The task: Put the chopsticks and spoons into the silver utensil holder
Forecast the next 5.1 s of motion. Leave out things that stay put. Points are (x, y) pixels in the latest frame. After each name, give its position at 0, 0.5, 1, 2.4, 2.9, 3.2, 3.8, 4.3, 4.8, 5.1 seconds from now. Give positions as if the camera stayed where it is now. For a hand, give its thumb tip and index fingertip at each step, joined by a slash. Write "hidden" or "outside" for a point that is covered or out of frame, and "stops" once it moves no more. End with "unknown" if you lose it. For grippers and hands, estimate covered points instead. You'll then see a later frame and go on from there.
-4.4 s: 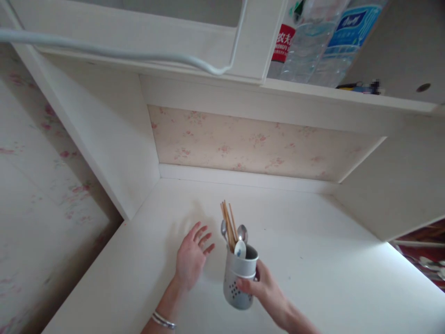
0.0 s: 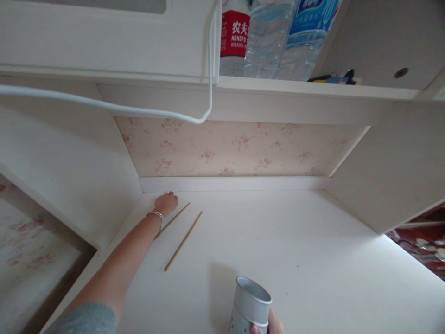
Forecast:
silver utensil holder: hidden hidden (248, 316) (248, 323) (249, 323) (244, 296) (201, 198) (199, 191) stops
bunch of chopsticks and spoons: hidden (167, 228) (168, 227) (167, 228) (165, 227) (162, 226) (162, 226) (160, 219) (156, 217) (157, 222)
left hand: (175, 197)/(172, 197) (176, 197)/(170, 197) (171, 215)/(161, 219) (162, 217)/(160, 211) (156, 209)/(154, 211) unknown

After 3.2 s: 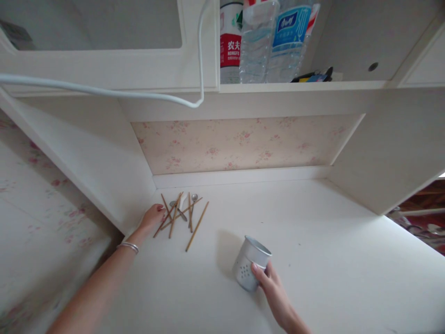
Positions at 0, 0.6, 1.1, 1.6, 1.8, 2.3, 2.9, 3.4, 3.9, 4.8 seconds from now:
silver utensil holder: (252, 263) (210, 190) (207, 184) stops
bunch of chopsticks and spoons: (179, 215) (179, 215) (176, 207) (173, 205) (175, 208) stops
right hand: (253, 264)/(250, 254) (205, 195)/(212, 186) (211, 201)/(218, 192) (245, 246)/(245, 241) (239, 250)/(237, 252) (233, 259)/(233, 264) stops

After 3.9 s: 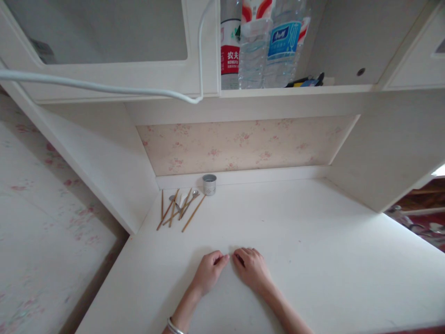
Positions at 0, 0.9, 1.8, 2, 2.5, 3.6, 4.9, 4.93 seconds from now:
silver utensil holder: (209, 185) (209, 185) (209, 185) (209, 185) (209, 185) (209, 185) (238, 231) (238, 232)
bunch of chopsticks and spoons: (179, 207) (179, 207) (180, 202) (182, 201) (187, 201) (187, 236) (196, 237) (196, 237)
left hand: (228, 256)/(222, 268) (228, 256)/(221, 268) (199, 210)/(194, 199) (195, 207)/(190, 199) (193, 208)/(192, 201) (192, 262)/(197, 248) (197, 258)/(198, 247) (197, 257)/(197, 247)

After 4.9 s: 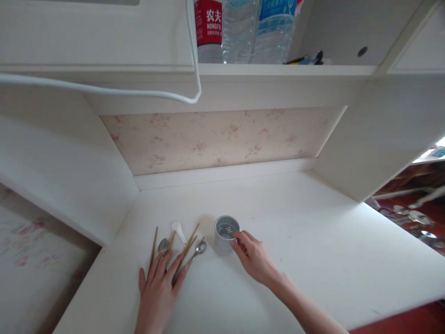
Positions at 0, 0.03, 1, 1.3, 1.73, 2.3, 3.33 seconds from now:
bunch of chopsticks and spoons: (175, 251) (174, 252) (169, 291) stops
brown wooden chopstick: hidden hidden (150, 258) (151, 258) (155, 245) (190, 210) (223, 214)
left hand: (181, 268)/(183, 254) (181, 268)/(181, 255) (162, 272)/(163, 276) (161, 264)/(163, 265) (157, 244)/(160, 242) (191, 214)/(192, 209) (219, 222)/(220, 220)
right hand: (234, 241)/(230, 239) (234, 243)/(230, 241) (251, 244)/(252, 236) (251, 245)/(251, 237) (251, 244)/(251, 237) (250, 244)/(250, 237) (250, 244)/(249, 241)

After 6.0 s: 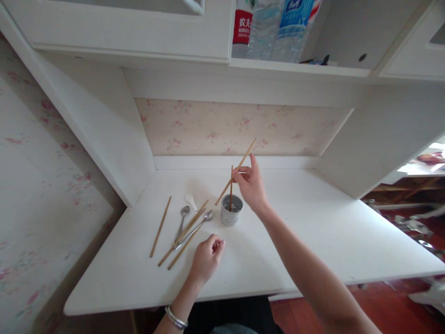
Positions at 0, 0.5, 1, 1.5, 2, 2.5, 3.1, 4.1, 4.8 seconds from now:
wooden chopstick: (236, 171) (240, 182) (235, 186) stops
wooden chopstick: (161, 226) (161, 226) (161, 226) (161, 226) (161, 226) (161, 226) (160, 227) (228, 183) (229, 188)
left hand: (224, 242)/(223, 248) (223, 241)/(223, 247) (224, 240)/(223, 247) (224, 240)/(223, 247) (224, 240)/(223, 247) (219, 234)/(216, 242) (167, 215)/(163, 221) (229, 184)/(229, 186) (230, 190)/(229, 190)
right hand: (235, 171)/(251, 154) (241, 180)/(237, 182) (236, 185)/(233, 185) (232, 187)/(230, 188) (234, 189)/(232, 189) (249, 212)/(244, 214) stops

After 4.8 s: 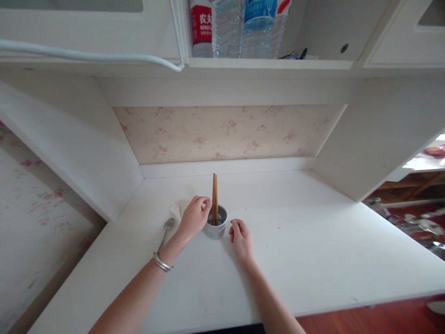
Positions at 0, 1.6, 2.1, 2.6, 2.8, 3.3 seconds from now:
light wooden chopstick: hidden (162, 238) (206, 181) (230, 189) (223, 192) (219, 197)
left hand: (210, 202)/(211, 201) (209, 270)/(211, 280) (209, 267)/(205, 283) (209, 264)/(204, 280) stops
right hand: (234, 221)/(229, 226) (161, 244)/(160, 243) (202, 204)/(205, 188) (223, 193)/(225, 193) (219, 196)/(219, 199) (215, 202)/(215, 206)

